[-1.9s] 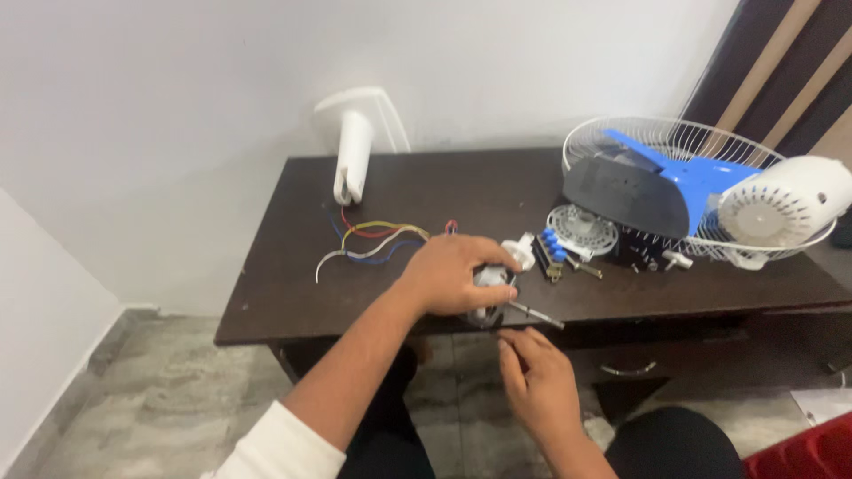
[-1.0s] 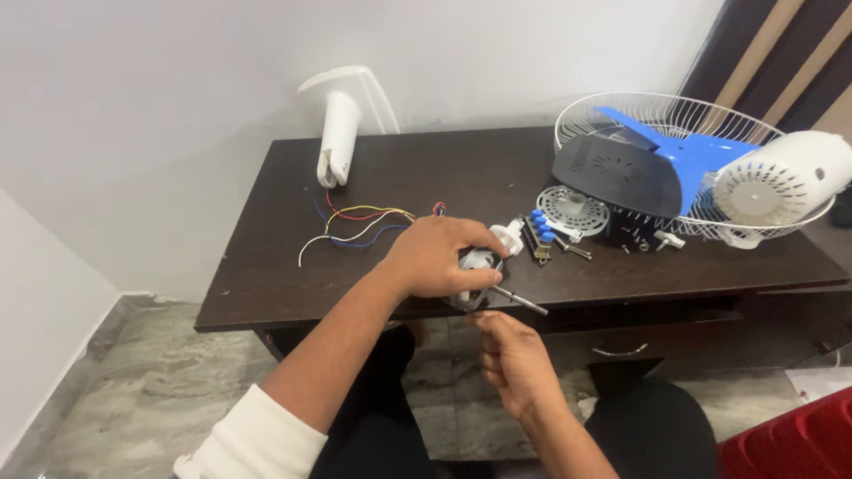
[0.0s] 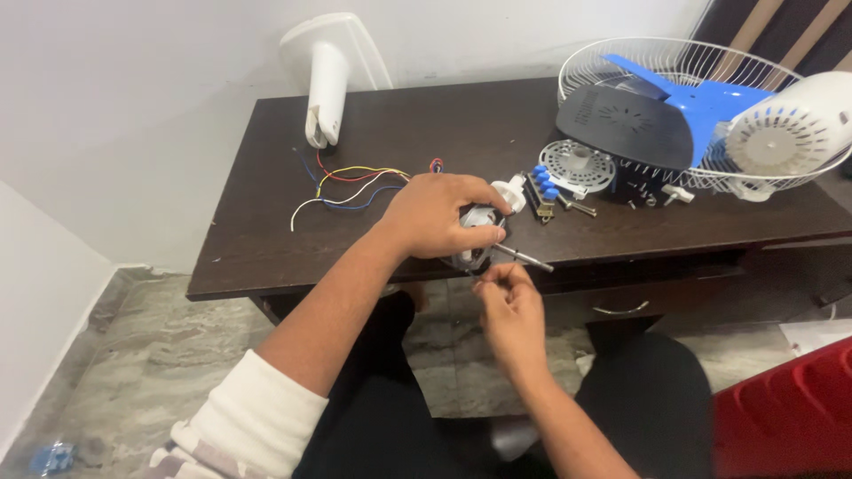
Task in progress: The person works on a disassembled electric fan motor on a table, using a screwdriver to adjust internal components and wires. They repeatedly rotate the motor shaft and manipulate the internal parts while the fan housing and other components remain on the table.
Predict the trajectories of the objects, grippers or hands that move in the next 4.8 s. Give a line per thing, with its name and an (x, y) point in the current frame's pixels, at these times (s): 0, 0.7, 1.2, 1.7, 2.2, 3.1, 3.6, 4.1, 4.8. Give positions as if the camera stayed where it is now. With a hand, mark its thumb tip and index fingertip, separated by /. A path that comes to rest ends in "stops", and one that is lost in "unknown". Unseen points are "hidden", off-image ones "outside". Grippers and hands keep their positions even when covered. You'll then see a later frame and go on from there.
left hand: (496, 237)/(503, 211) (493, 234)/(500, 209) (493, 238)/(497, 214) (494, 238)/(499, 212) (493, 240)/(497, 215) (489, 234)/(494, 208) (490, 235)/(495, 208) (496, 225)/(494, 207) (477, 187)/(493, 209)

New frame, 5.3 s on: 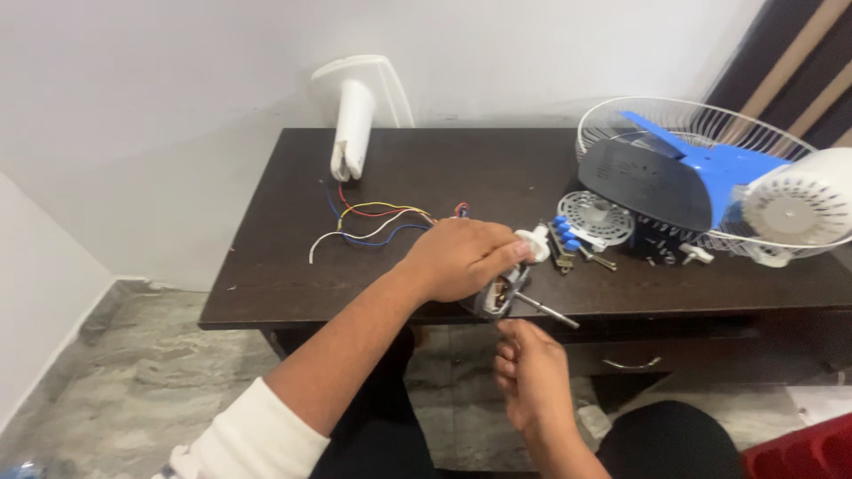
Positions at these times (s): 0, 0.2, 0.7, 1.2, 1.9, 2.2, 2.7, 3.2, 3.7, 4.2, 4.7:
silver fan motor with wires: (493, 289) (492, 289) (499, 281) (531, 240) (531, 240) (531, 240) (524, 245) (513, 253) (512, 250) (502, 262) (499, 263)
thin blue hand tool: (502, 325) (494, 327) (519, 358) (646, 290) (648, 256) (659, 256) (651, 263) stops
long metal bolt: (586, 253) (586, 253) (586, 253) (586, 253) (586, 253) (586, 253) (586, 253) (592, 273) (583, 255) (504, 277) (501, 275)
left hand: (525, 247)/(523, 258) (525, 248)/(524, 258) (532, 246)/(530, 230) (505, 267)/(506, 214) (443, 313)/(435, 275) (445, 322)/(437, 291) (511, 298)/(470, 227) (513, 298)/(482, 236) (497, 297)/(459, 228) (483, 295)/(451, 232) (483, 297)/(449, 235)
right hand: (508, 324)/(507, 330) (496, 329)/(498, 325) (515, 345)/(499, 352) (634, 298)/(635, 293) (634, 263)/(637, 257) (646, 259)/(648, 251) (608, 273)/(614, 265) (607, 287)/(612, 280) (601, 266)/(603, 263) (529, 292)/(531, 277) (529, 292)/(528, 275)

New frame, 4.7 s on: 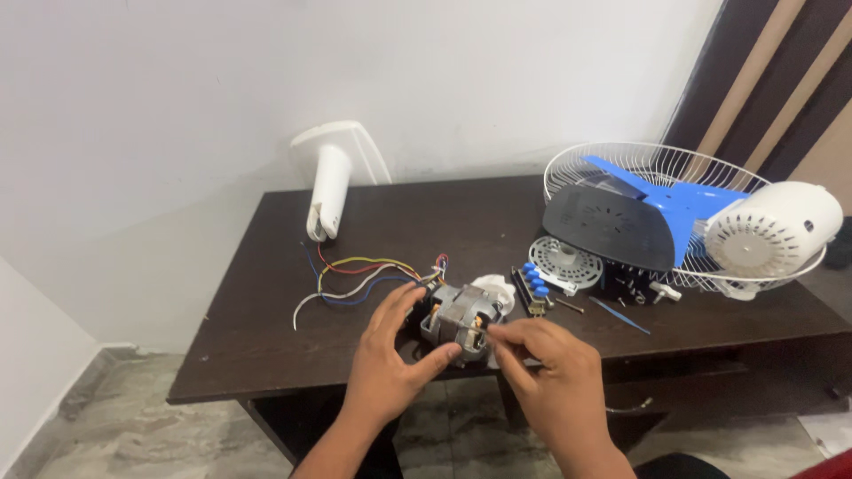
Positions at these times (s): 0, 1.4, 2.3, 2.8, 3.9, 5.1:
long metal bolt: (470, 327) (477, 325) (483, 326) (482, 327) (483, 322) (488, 314)
left hand: (455, 351)/(420, 291) (464, 351)/(435, 294) (455, 339)/(444, 280) (458, 338)/(454, 292) (461, 338)/(457, 295) (460, 331)/(455, 288)
right hand: (496, 343)/(494, 327) (493, 334)/(505, 337) (498, 333)/(508, 322) (497, 327)/(509, 340) (506, 331)/(512, 331) (507, 322)/(518, 307)

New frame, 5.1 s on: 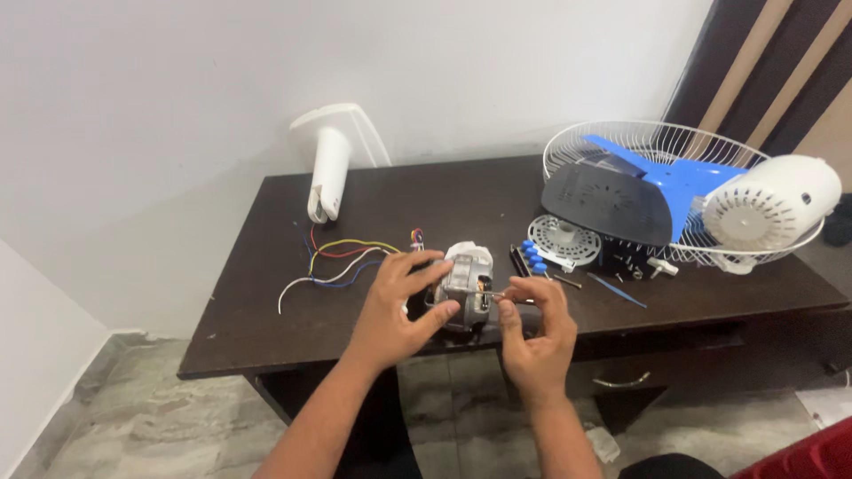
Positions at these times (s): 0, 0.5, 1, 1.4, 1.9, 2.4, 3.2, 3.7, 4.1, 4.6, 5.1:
left hand: (453, 310)/(449, 266) (452, 313)/(449, 267) (455, 316)/(450, 269) (453, 317)/(449, 272) (456, 320)/(450, 274) (455, 323)/(449, 275) stops
right hand: (501, 300)/(513, 285) (494, 294)/(503, 297) (493, 296)/(500, 297) (495, 307)/(508, 297) (495, 306)/(502, 296) (498, 309)/(506, 295) (502, 300)/(503, 302) (500, 305)/(506, 303) (514, 293)/(513, 290) (497, 296)/(505, 304) (496, 303)/(503, 307)

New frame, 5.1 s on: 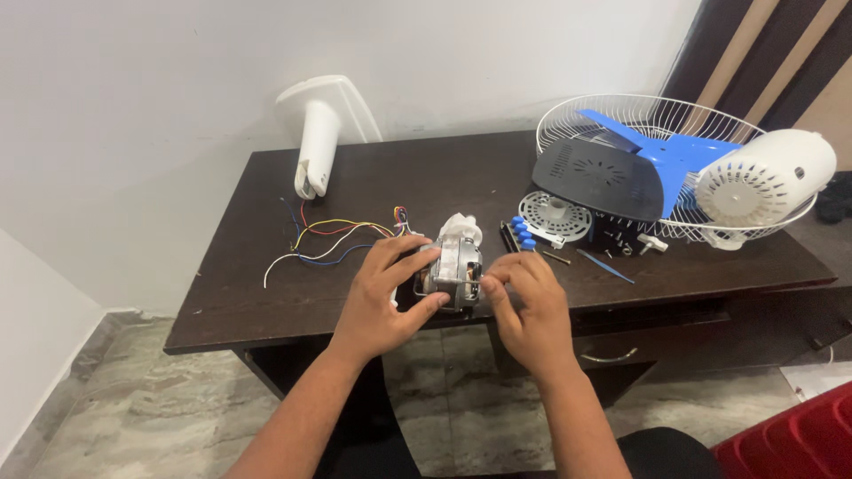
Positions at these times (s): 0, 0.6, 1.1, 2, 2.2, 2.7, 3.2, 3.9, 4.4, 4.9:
left hand: (444, 303)/(438, 254) (445, 298)/(436, 252) (442, 299)/(435, 249) (439, 308)/(425, 250) (440, 308)/(426, 251) (440, 311)/(427, 254) (440, 312)/(427, 255) (440, 309)/(425, 253) (441, 307)/(425, 250) (436, 307)/(417, 251)
right hand: (483, 279)/(491, 282) (482, 273)/(490, 278) (478, 280)/(488, 282) (478, 286)/(489, 285) (474, 298)/(485, 287) (479, 279)/(483, 283) (479, 288)/(485, 284) (483, 276)/(487, 274) (482, 272)/(488, 271) (479, 273)/(485, 265)

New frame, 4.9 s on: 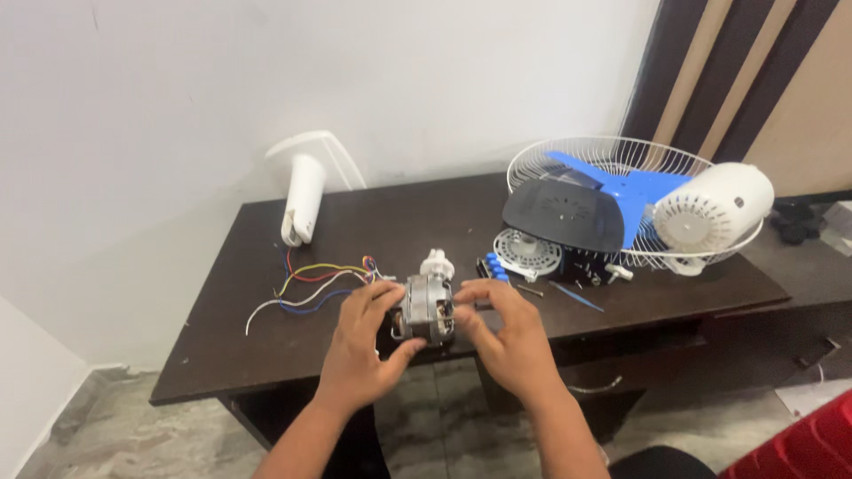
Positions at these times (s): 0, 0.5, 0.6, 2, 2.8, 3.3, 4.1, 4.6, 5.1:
left hand: (419, 343)/(398, 288) (422, 344)/(400, 291) (422, 345)/(399, 292) (422, 350)/(399, 296) (422, 347)/(400, 293) (414, 354)/(398, 284) (432, 342)/(412, 269) (428, 342)/(401, 268) (416, 334)/(397, 276)
right hand: (457, 308)/(462, 300) (455, 305)/(461, 301) (452, 321)/(462, 304) (454, 324)/(464, 315) (452, 320)/(463, 313) (456, 322)/(465, 311) (462, 308)/(467, 312) (455, 308)/(462, 312) (458, 319)/(464, 321)

